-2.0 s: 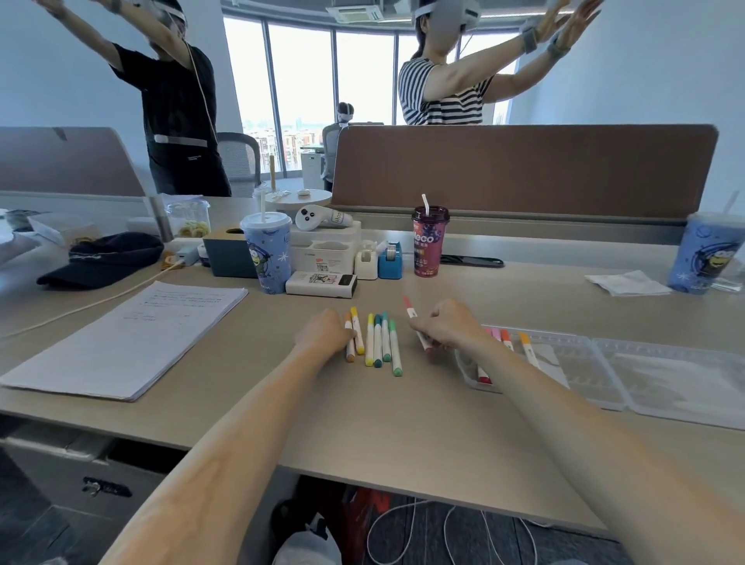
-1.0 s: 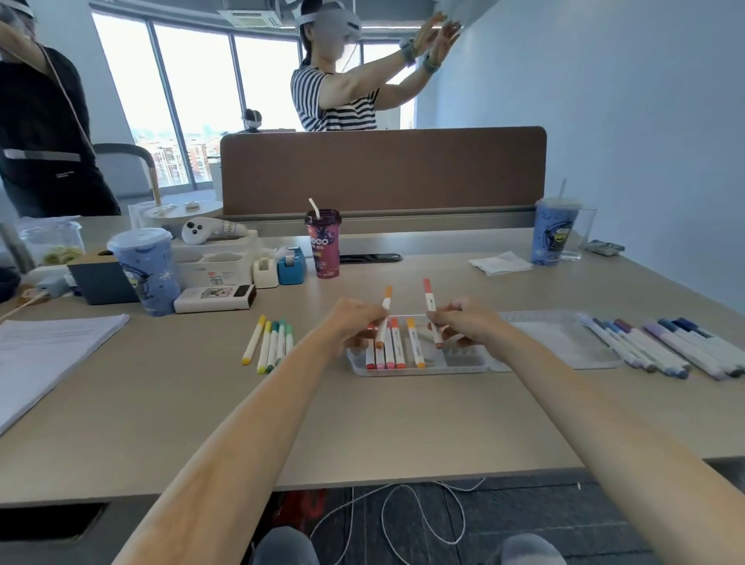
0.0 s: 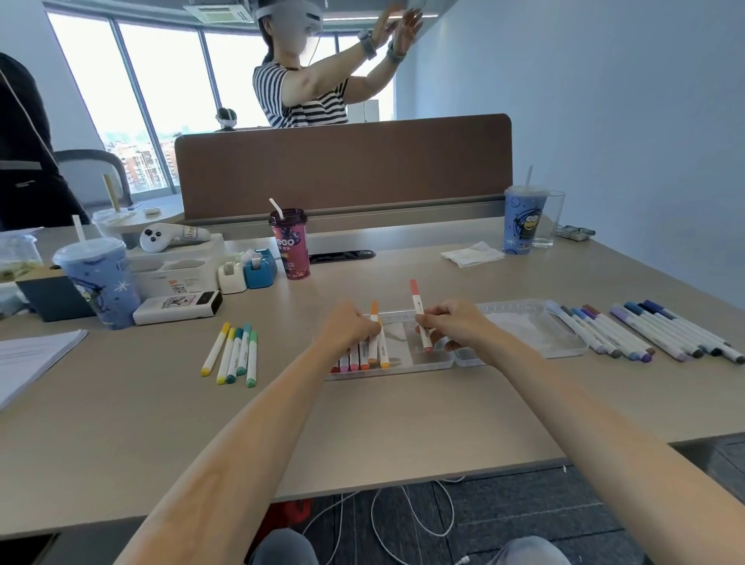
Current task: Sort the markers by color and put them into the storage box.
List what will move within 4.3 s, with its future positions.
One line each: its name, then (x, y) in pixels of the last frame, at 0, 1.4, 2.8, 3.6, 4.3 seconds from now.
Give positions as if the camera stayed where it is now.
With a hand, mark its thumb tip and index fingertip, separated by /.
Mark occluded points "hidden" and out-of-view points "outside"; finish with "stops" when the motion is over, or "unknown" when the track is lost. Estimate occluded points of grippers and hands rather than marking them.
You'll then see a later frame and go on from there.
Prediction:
coral pink marker: (420, 315) (418, 313) (394, 314) (359, 337) (361, 345)
light brownish orange marker: (374, 330) (392, 341) (386, 346) stops
red-orange marker: (363, 353) (363, 353) (359, 322) (318, 320) (302, 326)
left hand: (374, 331)/(369, 334) (386, 333)/(378, 337) (368, 330)/(347, 328) (326, 312)/(326, 324) (317, 314)/(312, 330)
right hand: (417, 314)/(417, 323) (414, 313)/(415, 318) (391, 315)/(393, 322) (355, 330)/(365, 336) (364, 336)/(372, 338)

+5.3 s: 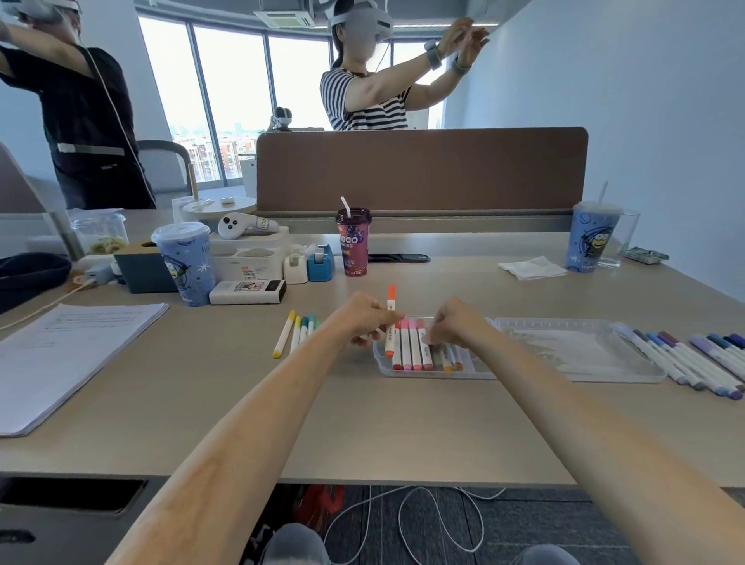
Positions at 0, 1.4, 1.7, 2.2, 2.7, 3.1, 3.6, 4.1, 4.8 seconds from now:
light brownish orange marker: (454, 355) (454, 355) (454, 355) (454, 355) (454, 355) (454, 355) (454, 355) (451, 346) (491, 329)
red-orange marker: (390, 320) (436, 332) (438, 334) (438, 337) (437, 343) (438, 350) stops
left hand: (403, 312)/(392, 325) (442, 320)/(430, 338) (440, 322)/(426, 340) (441, 329)/(425, 338) (431, 333)/(418, 337) (431, 339)/(423, 339) (430, 340)/(421, 331) (416, 324)/(414, 327) (448, 340)/(431, 329)
right hand: (426, 339)/(433, 336) (472, 330)/(471, 324) (459, 329)/(461, 327) (453, 338)/(454, 343) (452, 337)/(451, 338) (449, 338)/(451, 338) (449, 339)/(452, 340) (448, 338)/(453, 340) (483, 326)/(494, 331)

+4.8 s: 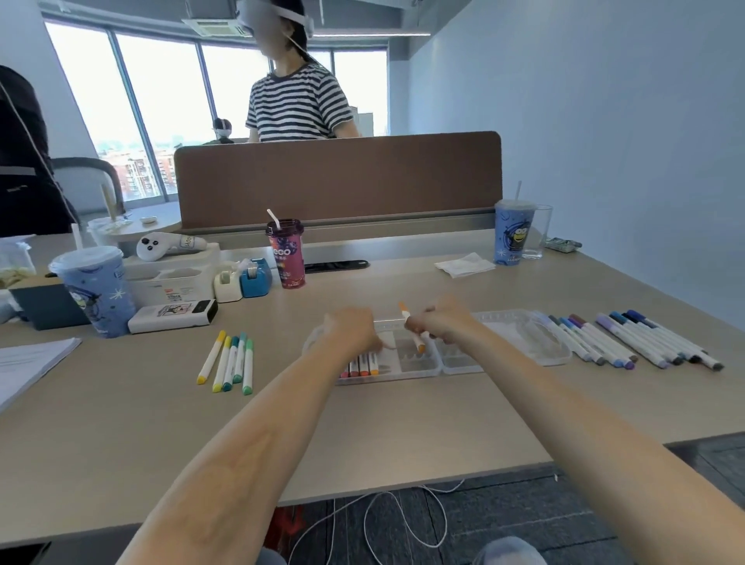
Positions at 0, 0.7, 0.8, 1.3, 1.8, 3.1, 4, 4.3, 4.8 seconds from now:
light brownish orange marker: (413, 330) (409, 330) (399, 328) (371, 346) (372, 349) (374, 354) stops
yellow-orange marker: (372, 346) (372, 342) (367, 336) (331, 324) (334, 323) (383, 344) (383, 353) stops
left hand: (380, 344)/(364, 335) (379, 332)/(368, 338) (371, 322)/(365, 329) (333, 310)/(331, 321) (342, 310)/(337, 323) (387, 331)/(374, 341) (385, 333)/(364, 338) (336, 326)/(331, 333) (195, 345)/(196, 348)
right hand: (409, 327)/(420, 331) (404, 326)/(411, 333) (395, 327)/(402, 334) (371, 345)/(379, 345) (357, 345)/(381, 346) (413, 325)/(412, 328) (402, 329)/(403, 328) (365, 322)/(364, 322) (264, 339)/(261, 336)

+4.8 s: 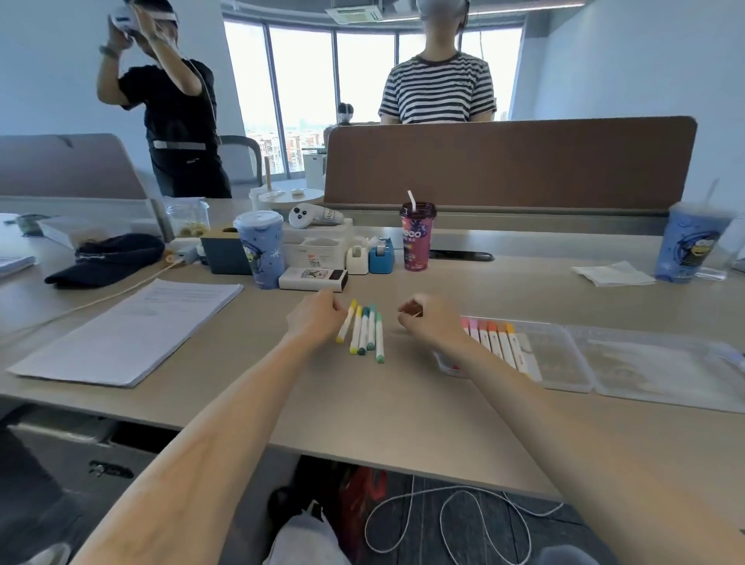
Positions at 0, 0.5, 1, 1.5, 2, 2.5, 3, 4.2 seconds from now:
golden yellow marker: (347, 322) (340, 319) (307, 317) (320, 311) (459, 303) (539, 326) (529, 339) (526, 347)
lemon yellow marker: (356, 328) (356, 328) (356, 329) (363, 301) (502, 288) (588, 314) (568, 322) (547, 347)
left hand: (338, 308)/(337, 311) (348, 314)/(330, 319) (312, 314)/(306, 323) (323, 309)/(326, 318) (464, 299)/(462, 307) (540, 319)/(535, 334) (524, 333)/(515, 343) (530, 347)/(504, 338)
right hand: (400, 315)/(397, 311) (366, 315)/(366, 312) (350, 330)/(361, 322) (362, 304)/(372, 319) (500, 295)/(496, 307) (586, 317)/(585, 322) (564, 323)/(563, 328) (543, 340)/(549, 337)

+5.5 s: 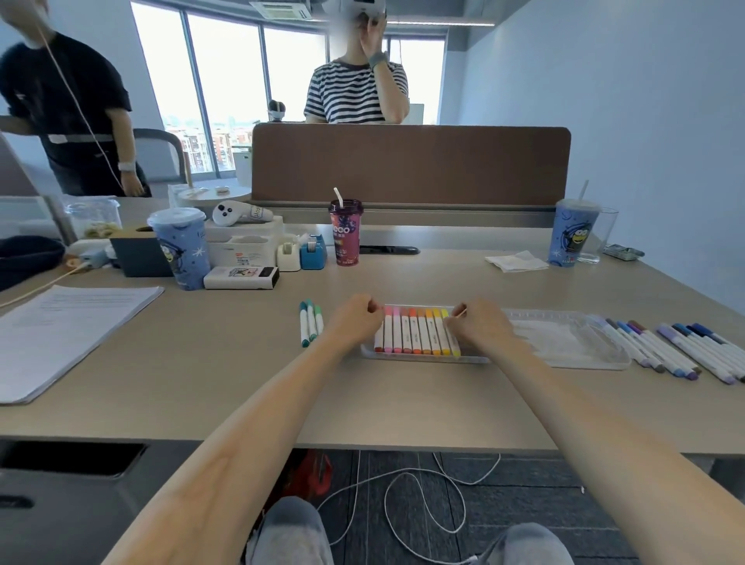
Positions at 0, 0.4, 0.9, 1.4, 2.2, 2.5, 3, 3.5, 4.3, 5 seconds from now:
dark teal marker: (304, 324) (304, 324) (306, 325) (290, 325) (261, 316) (298, 297) (449, 309) (461, 322) (461, 334) (462, 339)
turquoise green marker: (311, 320) (311, 320) (311, 320) (311, 320) (306, 317) (330, 287) (477, 303) (492, 316) (469, 333) (470, 338)
light green marker: (320, 320) (320, 320) (320, 320) (320, 320) (320, 320) (320, 320) (320, 320) (320, 320) (320, 320) (359, 312)
left hand: (382, 308)/(380, 315) (304, 310)/(307, 320) (309, 312)/(295, 319) (296, 317)/(283, 315) (264, 305)/(260, 321) (299, 288)/(301, 299) (453, 297)/(449, 308) (466, 311)/(454, 326) (459, 315)/(442, 322) (340, 318)/(319, 308)
right hand: (449, 320)/(453, 327) (354, 309)/(354, 307) (324, 306)/(324, 303) (318, 307)/(317, 306) (299, 313)/(320, 316) (327, 287)/(335, 300) (473, 300)/(474, 304) (488, 315)/(488, 319) (470, 325)/(471, 330) (462, 322)/(464, 318)

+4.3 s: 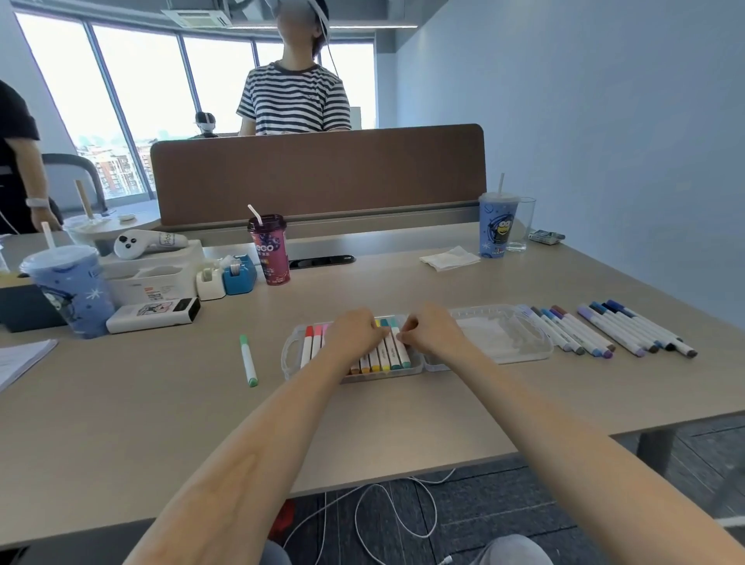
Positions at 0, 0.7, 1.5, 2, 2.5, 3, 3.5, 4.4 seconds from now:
light green marker: (248, 360) (284, 343) (329, 321) (411, 336) (409, 341) stops
left hand: (388, 325)/(373, 335) (263, 347)/(240, 339) (334, 307)/(327, 326) (414, 329)/(400, 331) (411, 327)/(394, 329) (406, 332)/(392, 333) (506, 331)/(495, 324) (590, 306)/(587, 307)
right hand: (400, 334)/(402, 339) (392, 332)/(394, 328) (384, 308)/(384, 303) (454, 312)/(454, 304) (456, 312)/(457, 305) (469, 320)/(468, 311) (568, 335)/(564, 332) (659, 321)/(649, 317)

